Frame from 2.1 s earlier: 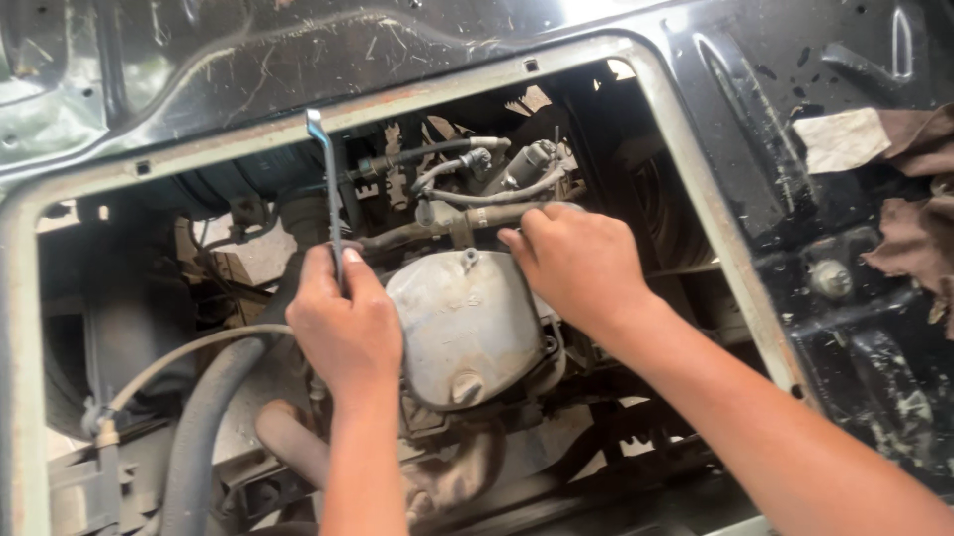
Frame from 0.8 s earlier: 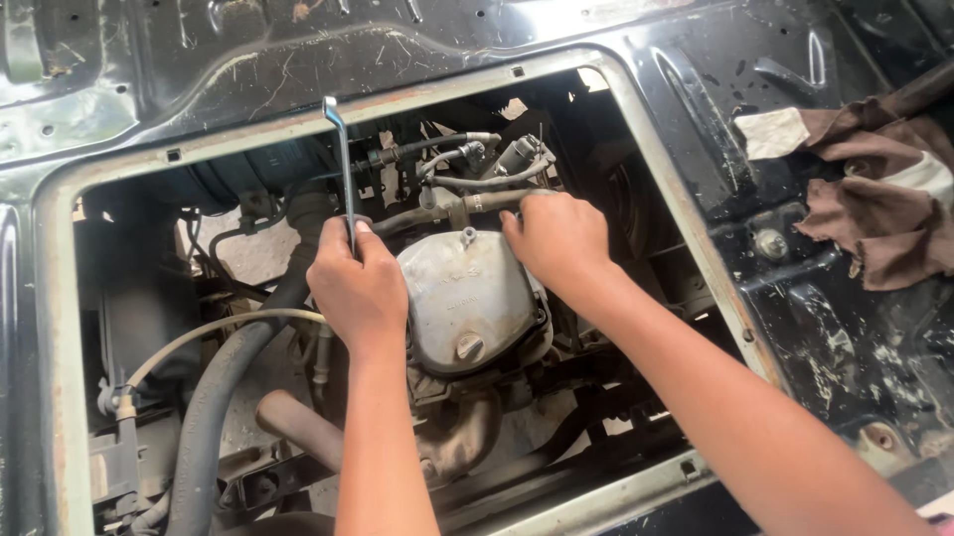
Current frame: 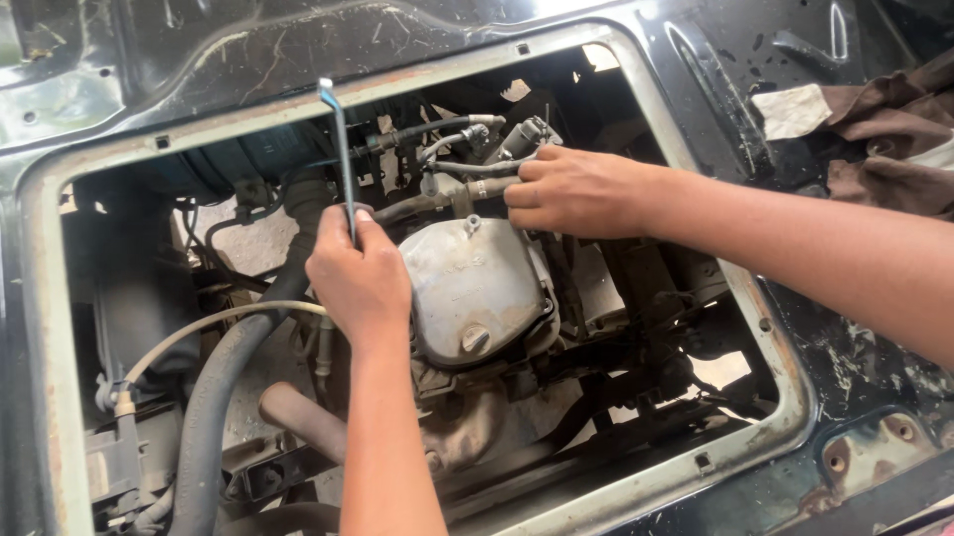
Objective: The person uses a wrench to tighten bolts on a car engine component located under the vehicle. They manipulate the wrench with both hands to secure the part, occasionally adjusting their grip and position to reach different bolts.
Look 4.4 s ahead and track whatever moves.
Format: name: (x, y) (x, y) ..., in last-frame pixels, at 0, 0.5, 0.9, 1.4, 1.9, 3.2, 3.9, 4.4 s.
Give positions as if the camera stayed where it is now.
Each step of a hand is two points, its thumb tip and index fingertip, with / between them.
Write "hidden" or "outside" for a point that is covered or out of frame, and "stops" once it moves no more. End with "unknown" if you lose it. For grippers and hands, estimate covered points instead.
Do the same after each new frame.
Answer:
long silver offset ring wrench: (347, 179) (352, 176) (356, 173) (366, 167) (372, 167) (346, 179) (305, 219) (405, 274)
left hand: (360, 217)/(368, 217) (363, 211)/(372, 219) (365, 208)/(374, 218) (371, 207)/(379, 210) (379, 211)/(387, 214) (359, 218)/(366, 217) (321, 253)/(325, 245) (371, 314)/(377, 267)
right hand: (537, 215)/(523, 214) (515, 199)/(542, 218) (520, 215)/(546, 210) (539, 215)/(528, 203) (513, 215)/(543, 218) (581, 236)/(578, 228) (572, 219)/(569, 217) (790, 71)/(781, 76)

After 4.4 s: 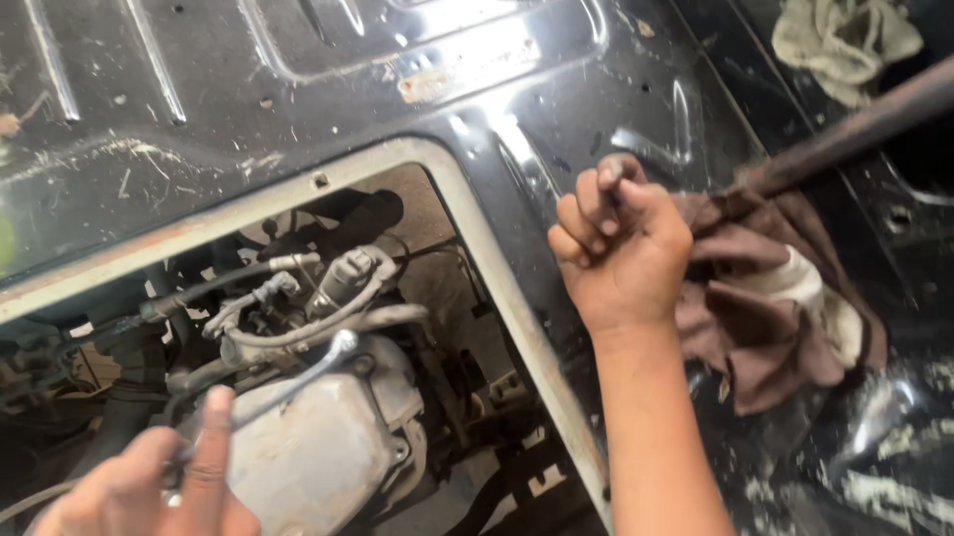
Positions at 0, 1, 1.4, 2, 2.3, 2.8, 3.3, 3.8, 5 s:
long silver offset ring wrench: (250, 409) hidden hidden hidden hidden hidden hidden (188, 417) (134, 445)
left hand: (208, 470)/(209, 414) (324, 379)/(320, 380) (362, 380)/(356, 384) (353, 386)/(355, 377) (362, 375)/(357, 371) (406, 350)/(408, 355) (385, 350)/(394, 345) (81, 450)/(73, 427) outside/(43, 415)
right hand: (616, 192)/(607, 199) (596, 195)/(591, 185) (592, 195)/(586, 185) (583, 194)/(575, 181) (576, 189)/(570, 179) (578, 184)/(571, 171) (575, 176)/(568, 164) (543, 188)/(522, 184) (422, 316)/(424, 317)

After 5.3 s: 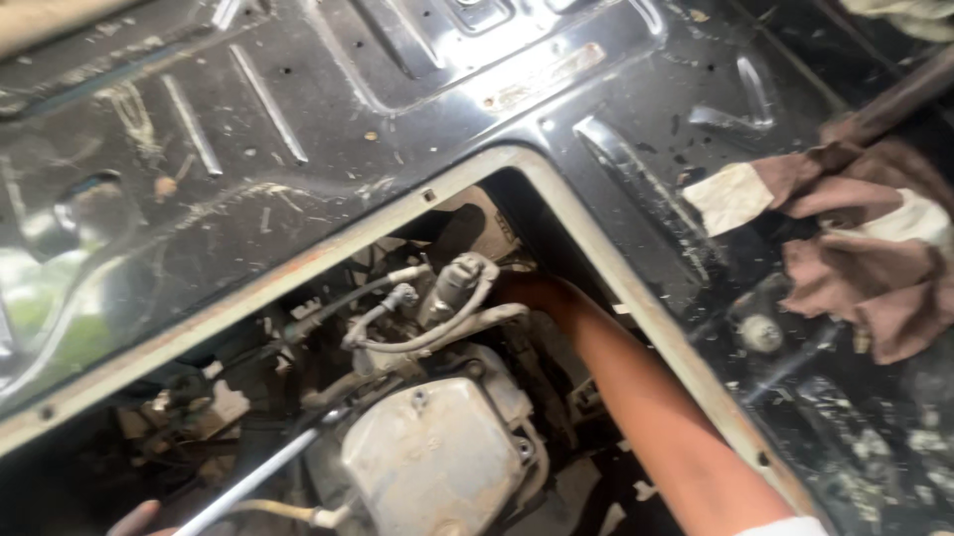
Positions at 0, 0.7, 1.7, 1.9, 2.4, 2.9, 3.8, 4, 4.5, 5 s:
long silver offset ring wrench: (256, 476) (262, 468) (278, 462) (280, 460) (283, 461) (277, 464) (284, 466) (284, 461) (276, 456) (267, 445)
left hand: (175, 464)/(223, 451) (182, 467)/(253, 469) (228, 442)/(275, 471) (226, 443)/(266, 470) (230, 447)/(244, 471) (234, 432)/(268, 454) (232, 444)/(265, 457) (230, 448)/(263, 459) (225, 441)/(255, 447) (216, 433)/(243, 432)
right hand: (499, 330)/(499, 332) (497, 325)/(497, 326) (491, 320)/(488, 320) (492, 319)/(488, 319) (495, 318)/(490, 317) (484, 319)/(477, 318) (486, 317)/(478, 316) (484, 315)/(475, 314) stops

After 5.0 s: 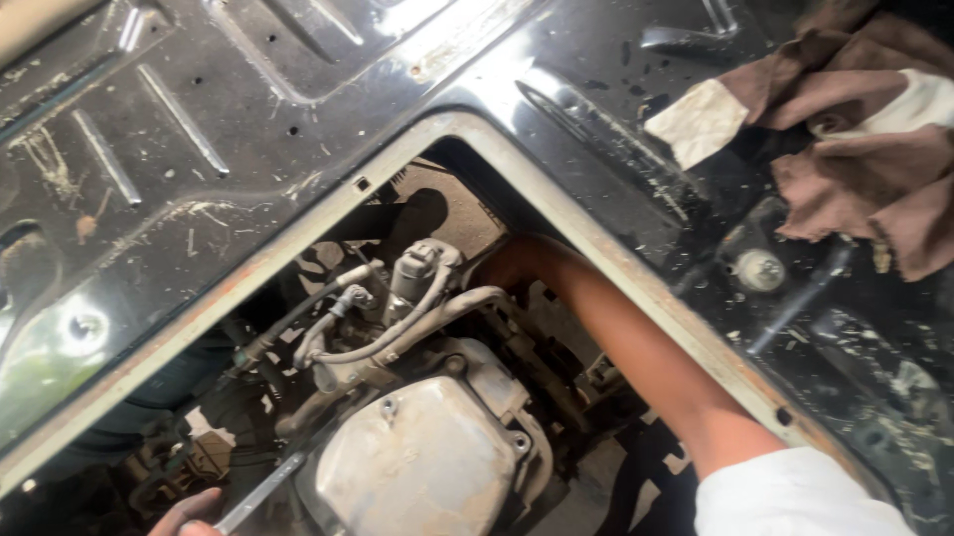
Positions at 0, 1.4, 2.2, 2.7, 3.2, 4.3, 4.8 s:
long silver offset ring wrench: (277, 476) (272, 478) (281, 466) (284, 470) (287, 474) (303, 471) (297, 473)
left hand: (221, 472)/(250, 467) (231, 506)/(226, 471) (194, 480)/(204, 465) (211, 503)/(230, 484) (222, 508)/(238, 484) (249, 476)/(259, 459) (233, 502)/(248, 483)
right hand: (478, 302)/(466, 302) (472, 309)/(463, 298) (491, 272)/(497, 269) (522, 333)/(522, 348) (519, 355)/(512, 372) (527, 348)/(518, 359) (545, 332)/(540, 339)

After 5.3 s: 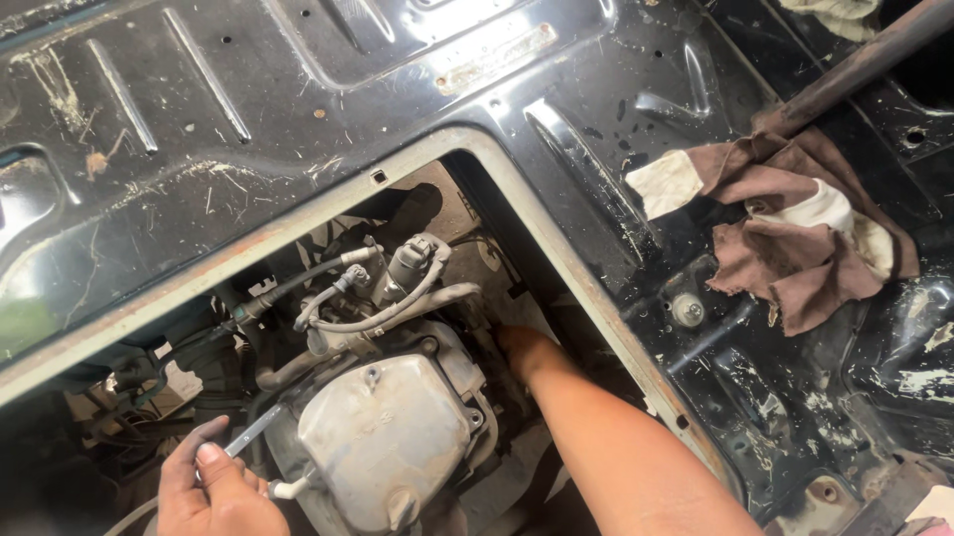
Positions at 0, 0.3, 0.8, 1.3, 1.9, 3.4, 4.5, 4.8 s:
long silver offset ring wrench: (259, 426) (260, 424) (272, 409) (261, 415) (248, 427) (269, 411) stops
small metal socket tool: hidden hidden hidden (447, 302) (452, 288) (436, 307) (439, 308) (432, 313)
left hand: (204, 447)/(219, 426) (212, 443)/(225, 420) (222, 423)/(234, 403) (212, 428)/(217, 406) (191, 454)/(156, 431) (224, 412)/(226, 389) stops
right hand: (495, 328)/(491, 333) (498, 331)/(493, 338) (499, 319)/(518, 301) (464, 291)/(451, 289) (469, 266)/(463, 282) (422, 314)/(463, 313) (415, 316)/(446, 310) (419, 332)/(428, 318)

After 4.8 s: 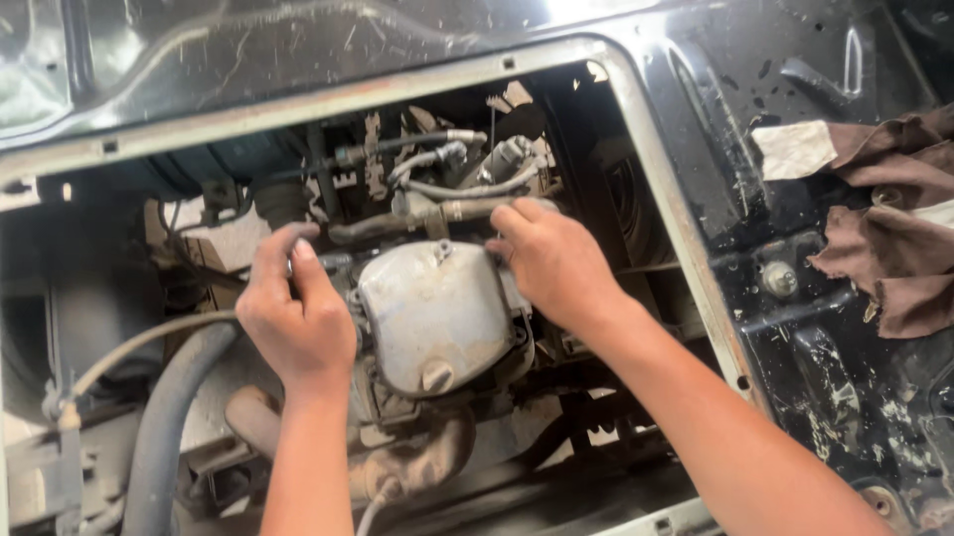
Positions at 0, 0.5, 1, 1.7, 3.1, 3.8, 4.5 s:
long silver offset ring wrench: (334, 262) (334, 263) (339, 263) (347, 262) (353, 253) hidden hidden
left hand: (297, 244)/(307, 229) (299, 244)/(309, 231) (306, 243)/(316, 231) (318, 242)/(330, 232) (329, 242)/(340, 232) (332, 240)/(340, 228) (336, 241)/(344, 225)
right hand: (490, 244)/(503, 233) (498, 243)/(485, 227) (486, 233)/(512, 237) (489, 240)/(496, 230) (492, 247)/(491, 233) (500, 238)/(494, 223) (493, 225)/(522, 230)

